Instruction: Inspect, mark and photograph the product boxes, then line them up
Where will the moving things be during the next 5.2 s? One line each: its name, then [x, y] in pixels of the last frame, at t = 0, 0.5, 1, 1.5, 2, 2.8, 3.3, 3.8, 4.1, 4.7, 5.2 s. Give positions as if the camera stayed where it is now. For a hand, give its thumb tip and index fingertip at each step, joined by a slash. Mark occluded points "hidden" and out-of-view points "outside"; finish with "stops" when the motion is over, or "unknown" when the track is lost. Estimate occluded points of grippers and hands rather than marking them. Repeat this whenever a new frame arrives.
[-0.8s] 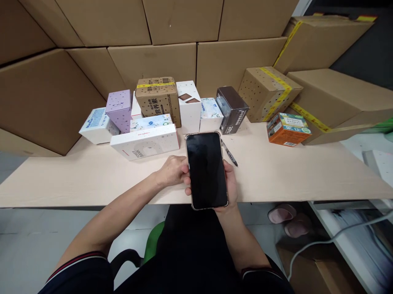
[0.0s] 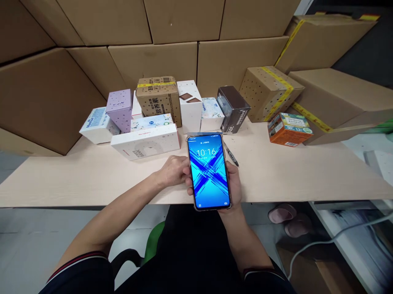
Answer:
smartphone in clear case: [209, 171] [278, 162] [287, 169] stops
small orange product box: hidden [205, 152] [206, 152] [204, 154] [79, 152] [109, 142] stops
small orange and teal product box: [290, 130] [290, 130] [290, 130] [290, 128] [294, 128] [309, 118] [221, 141] [220, 145] [220, 143] [222, 142] [223, 146]
left hand: [188, 170]/[191, 170] [199, 167]/[203, 157] [205, 169]/[210, 150] [215, 168]/[214, 159] [82, 159]/[64, 135] [128, 149]/[134, 144] [207, 155]/[202, 135] [208, 163]/[200, 135] [209, 162]/[195, 132] [213, 169]/[197, 132] [213, 175]/[200, 129]
right hand: [226, 159]/[195, 157] [276, 171]/[276, 154] [271, 167]/[281, 153] [276, 128]/[292, 128] [280, 130]/[293, 127] [283, 135]/[307, 116] [221, 154]/[220, 140] [222, 160]/[220, 141] [222, 158]/[219, 142] [224, 154]/[225, 135] [236, 149]/[217, 144]

